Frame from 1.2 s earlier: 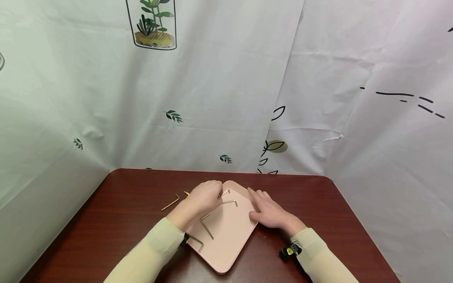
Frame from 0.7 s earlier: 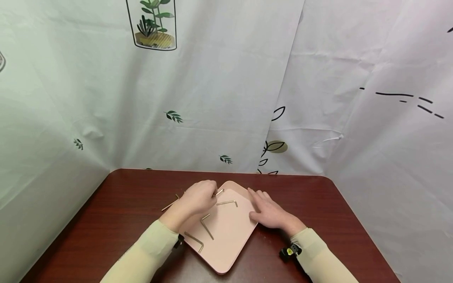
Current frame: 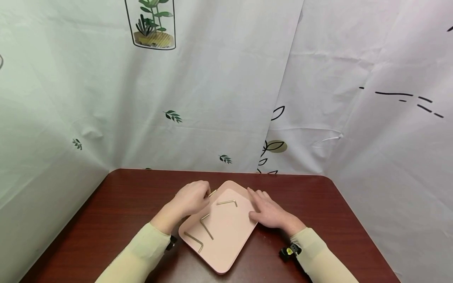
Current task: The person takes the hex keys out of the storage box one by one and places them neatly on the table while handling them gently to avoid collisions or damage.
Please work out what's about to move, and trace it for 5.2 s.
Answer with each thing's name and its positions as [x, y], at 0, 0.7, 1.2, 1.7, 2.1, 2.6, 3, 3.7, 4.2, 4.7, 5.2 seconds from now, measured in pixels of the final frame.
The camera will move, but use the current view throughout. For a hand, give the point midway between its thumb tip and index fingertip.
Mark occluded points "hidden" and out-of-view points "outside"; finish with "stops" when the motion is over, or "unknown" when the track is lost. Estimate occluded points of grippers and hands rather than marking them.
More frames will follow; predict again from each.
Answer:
silver hex key: [211, 194] [204, 194] [197, 194] [192, 195] [187, 194] [179, 195] [174, 196] [167, 198] stops
left hand: [202, 199] [194, 199] [188, 200] [182, 202] [177, 201] [169, 201] [164, 203] [157, 204] stops

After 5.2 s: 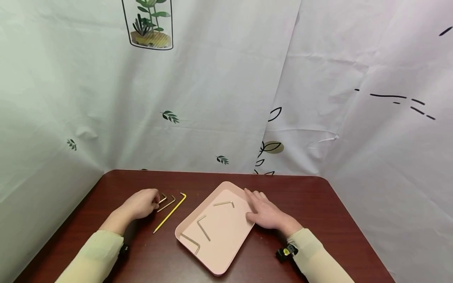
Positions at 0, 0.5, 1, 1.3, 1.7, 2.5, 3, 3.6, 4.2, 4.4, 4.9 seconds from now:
left hand: [151, 206] [152, 207] [151, 207] [152, 207] [152, 205] [162, 200] [173, 198] [182, 197] [194, 198] [197, 199] [202, 200]

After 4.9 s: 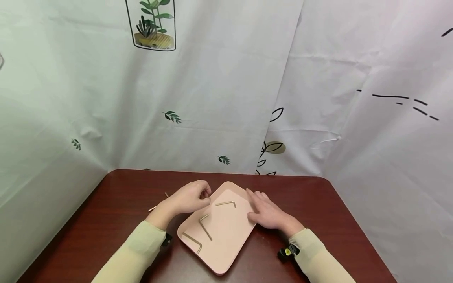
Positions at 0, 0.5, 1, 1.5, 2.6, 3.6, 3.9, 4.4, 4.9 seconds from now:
left hand: [204, 200] [210, 199] [213, 202] [212, 204] [217, 207] [220, 208] [221, 208] stops

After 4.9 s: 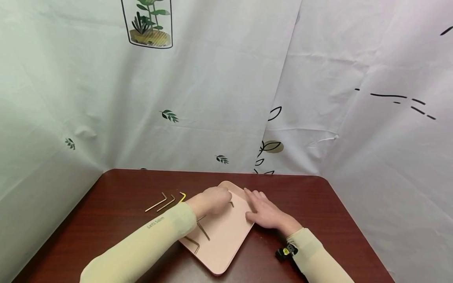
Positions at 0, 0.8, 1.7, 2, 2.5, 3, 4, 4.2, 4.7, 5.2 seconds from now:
silver hex key: [230, 202] [230, 202] [228, 198] [227, 198] [225, 197] [221, 193] [214, 192] [212, 193] [209, 190] [204, 186]
left hand: [221, 205] [221, 206] [220, 201] [220, 202] [215, 201] [211, 198] [205, 197] [202, 197] [200, 196] [196, 194]

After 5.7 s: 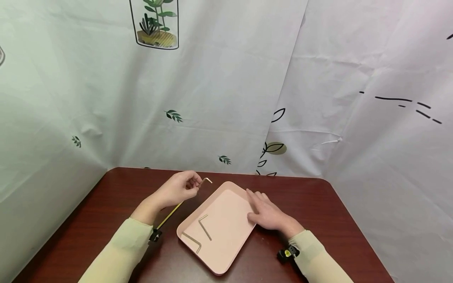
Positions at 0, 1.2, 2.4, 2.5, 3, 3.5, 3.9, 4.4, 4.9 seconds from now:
silver hex key: [203, 181] [189, 181] [177, 186] [176, 186] [171, 187] [165, 189] [162, 190] [158, 192] [155, 194]
left hand: [194, 189] [179, 190] [168, 193] [166, 193] [162, 195] [157, 197] [153, 197] [150, 199] [146, 201]

